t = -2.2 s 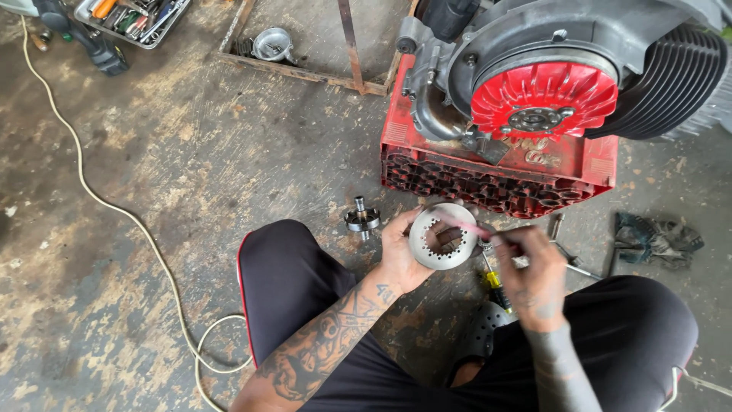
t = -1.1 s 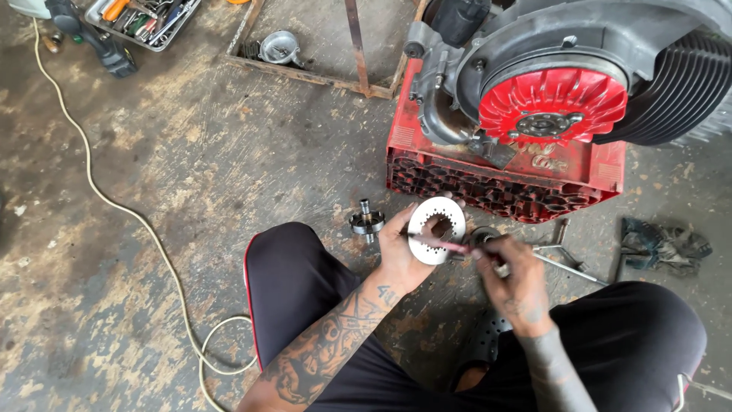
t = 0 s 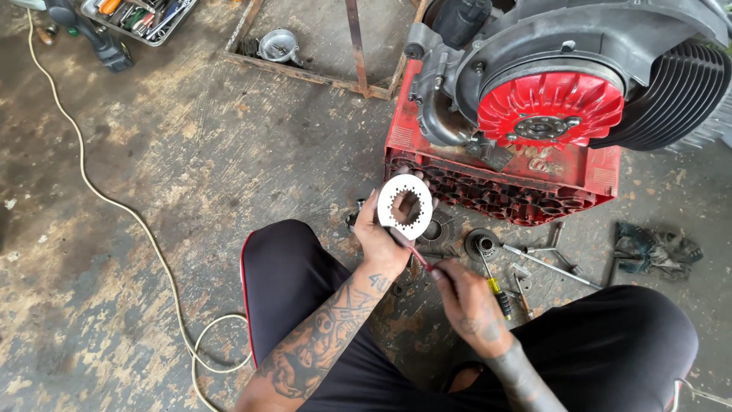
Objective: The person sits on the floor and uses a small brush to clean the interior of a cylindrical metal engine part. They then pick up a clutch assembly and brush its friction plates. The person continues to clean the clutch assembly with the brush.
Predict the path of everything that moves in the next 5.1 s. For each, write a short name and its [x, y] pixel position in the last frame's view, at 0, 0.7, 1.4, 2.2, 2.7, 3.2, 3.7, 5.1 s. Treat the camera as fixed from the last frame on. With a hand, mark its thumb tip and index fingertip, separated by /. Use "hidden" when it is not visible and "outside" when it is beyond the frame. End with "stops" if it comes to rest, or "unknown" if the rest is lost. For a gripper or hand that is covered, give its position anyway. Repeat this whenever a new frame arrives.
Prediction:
small red-handled brush: [416, 254] [413, 249] [413, 250] [428, 239] [426, 243] [445, 237] [459, 233] [452, 247]
steel clutch plate with inner teeth: [405, 207] [404, 207] [400, 207] [395, 203] [398, 206] [406, 208] [413, 212] [423, 218]
left hand: [380, 190]/[406, 171] [377, 195]/[402, 168] [376, 197]/[398, 169] [362, 181]/[385, 172] [367, 180]/[391, 176] [376, 176]/[402, 176] [385, 182]/[408, 179] [392, 190]/[417, 192]
right hand: [435, 277]/[431, 275] [425, 277]/[421, 277] [421, 280]/[415, 282] [446, 263]/[441, 261] [445, 263]/[441, 259] [466, 253]/[464, 251] [487, 242]/[483, 240] [478, 252]/[479, 250]

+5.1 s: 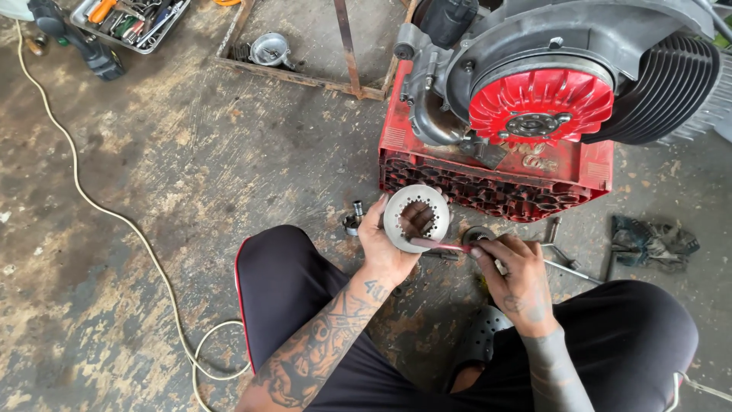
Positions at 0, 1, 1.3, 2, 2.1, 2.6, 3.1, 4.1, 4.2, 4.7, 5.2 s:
small red-handled brush: [446, 246] [483, 221] [491, 220] [470, 226] [476, 224] [449, 238] [472, 223] [413, 253] [413, 251] [410, 252] [408, 257]
steel clutch plate with inner teeth: [416, 219] [427, 223] [430, 227] [439, 236] [440, 236] [439, 239] [435, 239] [398, 213] stops
left hand: [384, 192]/[410, 193] [397, 197]/[421, 195] [401, 202]/[426, 201] [415, 208]/[433, 205] [417, 211]/[435, 208] [422, 211]/[441, 208] [428, 211]/[449, 207] [369, 202]/[400, 178] [365, 202]/[392, 176] [374, 210]/[394, 179] [374, 214]/[392, 175]
right hand: [472, 250]/[473, 248] [513, 228]/[511, 230] [518, 228]/[517, 228] [493, 233]/[490, 237] [497, 230]/[498, 234] [472, 243]/[470, 241] [494, 235]/[502, 228] [433, 275]/[437, 274] [432, 274]/[434, 274] [422, 277]/[417, 281] [417, 288]/[411, 286]

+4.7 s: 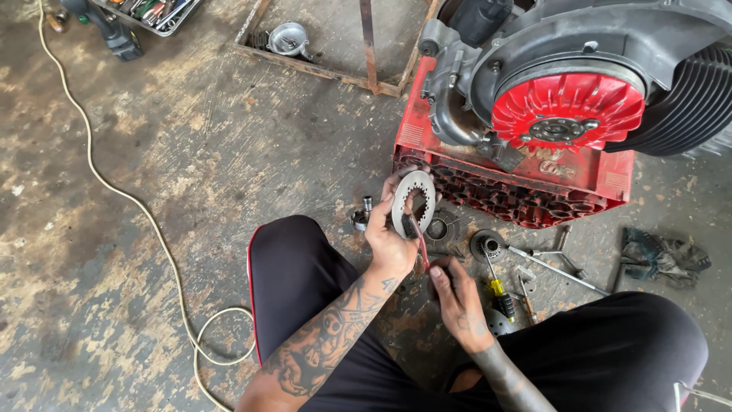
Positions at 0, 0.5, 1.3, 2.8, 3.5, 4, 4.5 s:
small red-handled brush: [422, 244] [420, 249] [434, 237] [469, 224] [482, 232] [464, 244] [471, 236]
steel clutch plate with inner teeth: [413, 204] [412, 201] [409, 203] [421, 206] [427, 210] [432, 208] [433, 212]
left hand: [391, 198]/[413, 168] [391, 202]/[412, 164] [381, 191]/[410, 165] [389, 184]/[409, 183] [396, 186]/[409, 186] [399, 178]/[425, 174] [403, 181]/[425, 180]
right hand: [432, 270]/[426, 273] [427, 280]/[421, 277] [445, 264]/[440, 258] [492, 245]/[491, 241] [509, 246]/[507, 242] [481, 255]/[485, 249] [490, 249]/[493, 247]

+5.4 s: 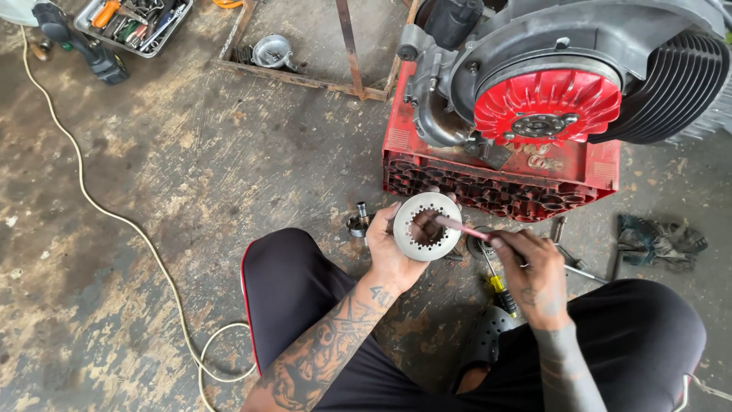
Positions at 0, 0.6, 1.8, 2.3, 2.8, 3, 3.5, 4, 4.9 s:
small red-handled brush: [470, 231] [470, 226] [531, 220] [497, 224] [451, 251] [457, 265] [452, 256] [434, 226] [435, 225]
steel clutch plate with inner teeth: [428, 227] [441, 234] [482, 237] [456, 248] [433, 277] [441, 288] [436, 284] [410, 252] [412, 244]
clutch basket with shaft: [360, 223] [360, 223] [360, 223] [360, 223] [360, 223] [360, 223] [376, 226] [391, 234] [402, 237]
left hand: [399, 201]/[421, 199] [416, 206]/[433, 205] [359, 205]/[370, 187] [146, 274]/[154, 229] [303, 211]/[302, 213] [346, 213]/[338, 216] [362, 228]/[360, 222] [381, 238]/[376, 225] [382, 233]/[386, 224]
right hand: [495, 238]/[491, 239] [493, 238]/[488, 234] [511, 245]/[507, 246] [482, 250]/[480, 245] [448, 274]/[459, 282] [457, 284]/[464, 286] [451, 275]/[454, 277] [423, 241]/[422, 246] [425, 238]/[424, 240]

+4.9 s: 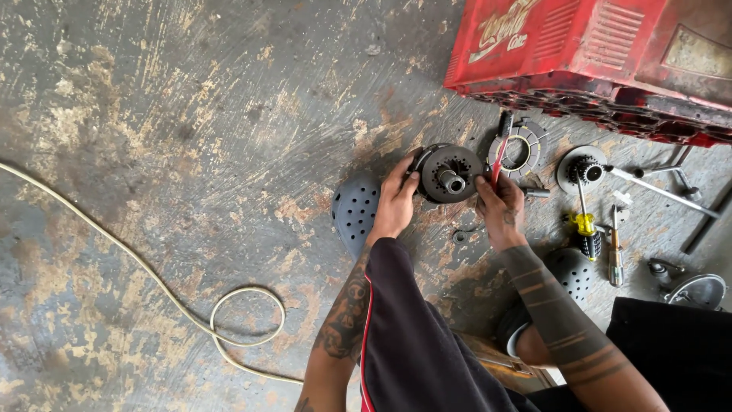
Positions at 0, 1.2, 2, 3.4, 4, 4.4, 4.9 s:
small red-handled brush: [500, 154] [472, 160] [496, 168] [660, 202] outside hidden hidden
steel clutch plate with inner teeth: [451, 175] [444, 178] [439, 148] [465, 179] hidden hidden hidden
clutch basket with shaft: [444, 174] [445, 178] [438, 150] [592, 300] stops
segmented clutch friction plate: [515, 152] [515, 152] [515, 152] [608, 251] outside outside hidden
left hand: [413, 172]/[415, 150] [426, 180]/[422, 153] [421, 152]/[416, 135] [413, 167]/[390, 116] unknown
right hand: [481, 177]/[478, 177] [467, 183]/[484, 179] [495, 190]/[507, 175] [631, 271]/[611, 257] outside outside unknown

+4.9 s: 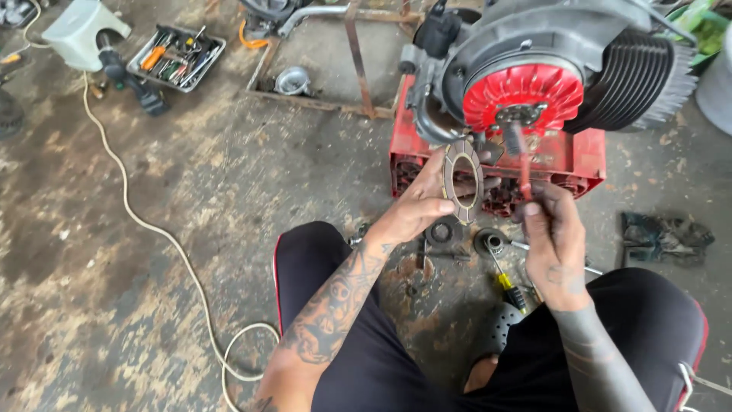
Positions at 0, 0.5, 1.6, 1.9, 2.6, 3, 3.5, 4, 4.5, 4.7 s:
small red-handled brush: [524, 169] [495, 185] [477, 207] [480, 205] [500, 189] [486, 208] [488, 206] [478, 210] [485, 218] [486, 225]
segmented clutch friction plate: [463, 181] [469, 196] [475, 206] [476, 201] [479, 202] [475, 208] [474, 205] [451, 179] [453, 191] [451, 191]
left hand: [453, 210]/[470, 138] [456, 218]/[478, 160] [469, 232]/[492, 188] [471, 239]/[488, 189] [477, 250]/[488, 174] [471, 247]/[486, 184] [468, 238]/[480, 175] [474, 223]/[440, 139] [477, 231]/[433, 165] [475, 239]/[430, 164]
right hand: [532, 203]/[528, 185] [504, 215]/[502, 204] [488, 228]/[485, 215] [494, 225]/[488, 210] [510, 217]/[509, 204] [501, 228]/[493, 214] [503, 228]/[497, 214] [495, 238]/[492, 222] [502, 235]/[492, 224] [500, 241]/[492, 229]

